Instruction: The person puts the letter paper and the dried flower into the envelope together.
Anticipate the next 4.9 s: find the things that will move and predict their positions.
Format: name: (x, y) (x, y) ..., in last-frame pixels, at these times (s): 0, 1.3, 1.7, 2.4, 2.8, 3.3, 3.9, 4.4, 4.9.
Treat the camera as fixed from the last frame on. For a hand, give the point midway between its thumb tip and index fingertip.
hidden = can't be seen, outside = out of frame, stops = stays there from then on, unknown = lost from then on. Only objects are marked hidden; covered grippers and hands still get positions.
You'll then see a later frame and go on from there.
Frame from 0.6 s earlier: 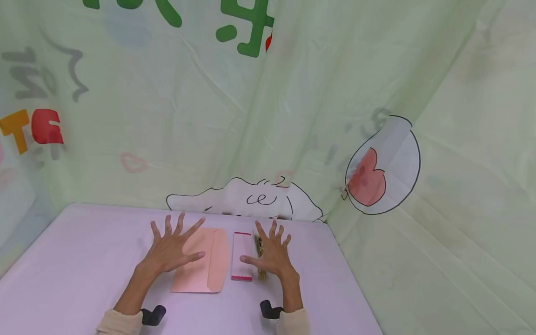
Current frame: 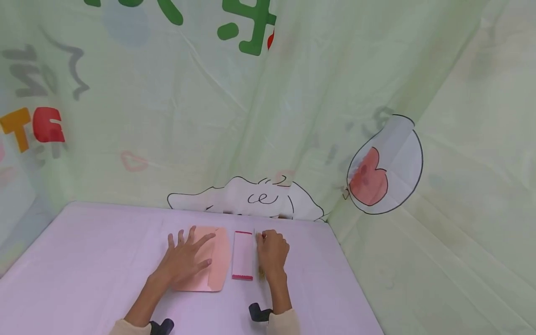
white letter paper with red edges: (243, 255) (241, 255) (241, 247) (222, 255) (219, 254) (215, 255) (211, 261) hidden hidden
left hand: (223, 246) (224, 262) stops
right hand: (271, 237) (265, 249) (263, 243) (245, 249) (239, 249) (233, 250) (225, 252) (224, 250) (240, 245)

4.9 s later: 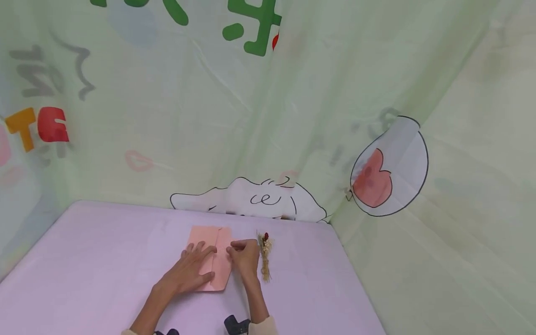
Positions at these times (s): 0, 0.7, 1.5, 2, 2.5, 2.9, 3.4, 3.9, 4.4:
small dried flower bouquet: (265, 255) (265, 255) (268, 252) (268, 252) (260, 251) (249, 249) (233, 249) (224, 252) (217, 251)
right hand: (243, 246) (283, 246) (282, 252) (280, 250) (274, 246) (263, 246) (248, 247) (240, 252) (231, 254)

